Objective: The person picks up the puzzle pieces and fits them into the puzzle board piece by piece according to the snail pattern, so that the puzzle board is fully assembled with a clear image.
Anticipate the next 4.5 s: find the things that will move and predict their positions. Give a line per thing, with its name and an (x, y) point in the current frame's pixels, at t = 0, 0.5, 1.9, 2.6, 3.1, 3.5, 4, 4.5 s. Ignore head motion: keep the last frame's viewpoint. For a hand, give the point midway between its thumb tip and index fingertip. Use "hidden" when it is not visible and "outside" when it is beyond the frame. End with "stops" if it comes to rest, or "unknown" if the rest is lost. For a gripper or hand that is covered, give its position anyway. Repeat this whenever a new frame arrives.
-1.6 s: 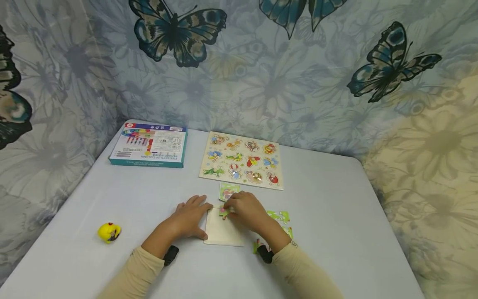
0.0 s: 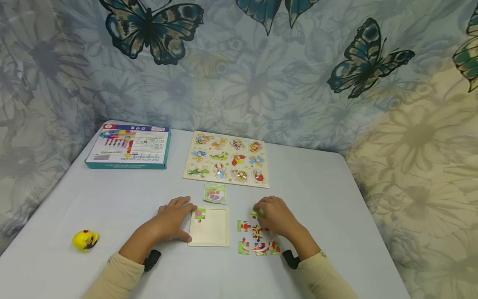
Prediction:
green edge puzzle piece: (258, 213) (256, 213) (211, 213) stops
green corner puzzle piece with white spots: (271, 214) (271, 214) (271, 214) (271, 214) (273, 213) (271, 214) (249, 212) (221, 215)
right hand: (262, 215) (262, 216) (216, 217) (241, 215) (275, 216) (277, 215) (256, 214) (230, 217)

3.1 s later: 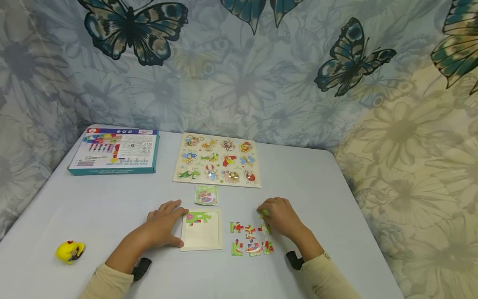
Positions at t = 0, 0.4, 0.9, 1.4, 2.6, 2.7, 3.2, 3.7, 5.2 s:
green corner puzzle piece with white spots: (265, 213) (263, 215) (240, 214) (212, 218) stops
green edge puzzle piece with red shell section: (236, 228) (236, 228) (236, 228) hidden (236, 227) (236, 227) (237, 226) (205, 227) (193, 227)
right hand: (267, 216) (269, 215) (247, 215) (220, 220) (241, 229) (242, 231) (243, 230) (212, 230) (217, 228)

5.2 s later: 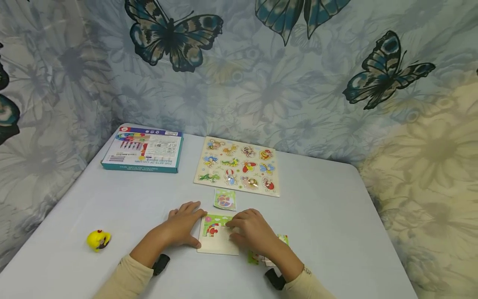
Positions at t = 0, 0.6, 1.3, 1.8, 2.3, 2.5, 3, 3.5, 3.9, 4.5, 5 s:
red snail shell center puzzle piece: hidden (267, 241) (265, 241) (228, 233) (220, 231) stops
green and white edge puzzle piece with red tab: (284, 240) (284, 240) (284, 240) (284, 240) (284, 240) (284, 240) (284, 240) (282, 237) (281, 239) (255, 231) (230, 231)
right hand: (235, 233) (275, 243) (273, 242) (236, 235) (226, 233) (226, 233) (238, 233) (286, 240) (288, 242) (263, 235) (237, 235)

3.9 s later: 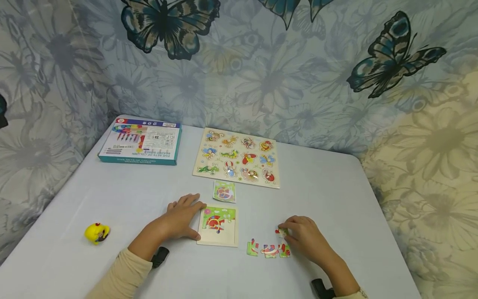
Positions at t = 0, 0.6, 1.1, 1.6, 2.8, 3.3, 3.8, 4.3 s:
green and white edge puzzle piece with red tab: (282, 232) (255, 225) (230, 224) stops
light green corner puzzle piece with shell rim: (252, 248) (252, 248) (252, 248) (252, 248) (252, 248) (251, 249) (233, 240) (209, 230)
right hand: (289, 235) (263, 229) (236, 229) (234, 229) (258, 247) (262, 254) (242, 244) (218, 235)

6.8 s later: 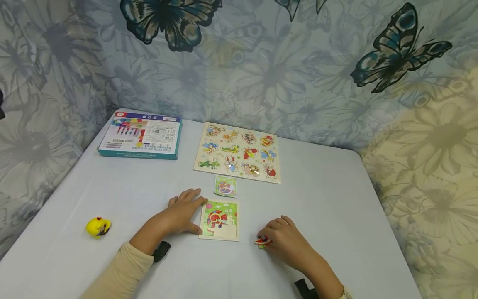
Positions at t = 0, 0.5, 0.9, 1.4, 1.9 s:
puzzle piece with red and purple shell curve: (263, 242) (224, 231) (219, 229) stops
right hand: (269, 245) (230, 236) (225, 233) (224, 233) (255, 234)

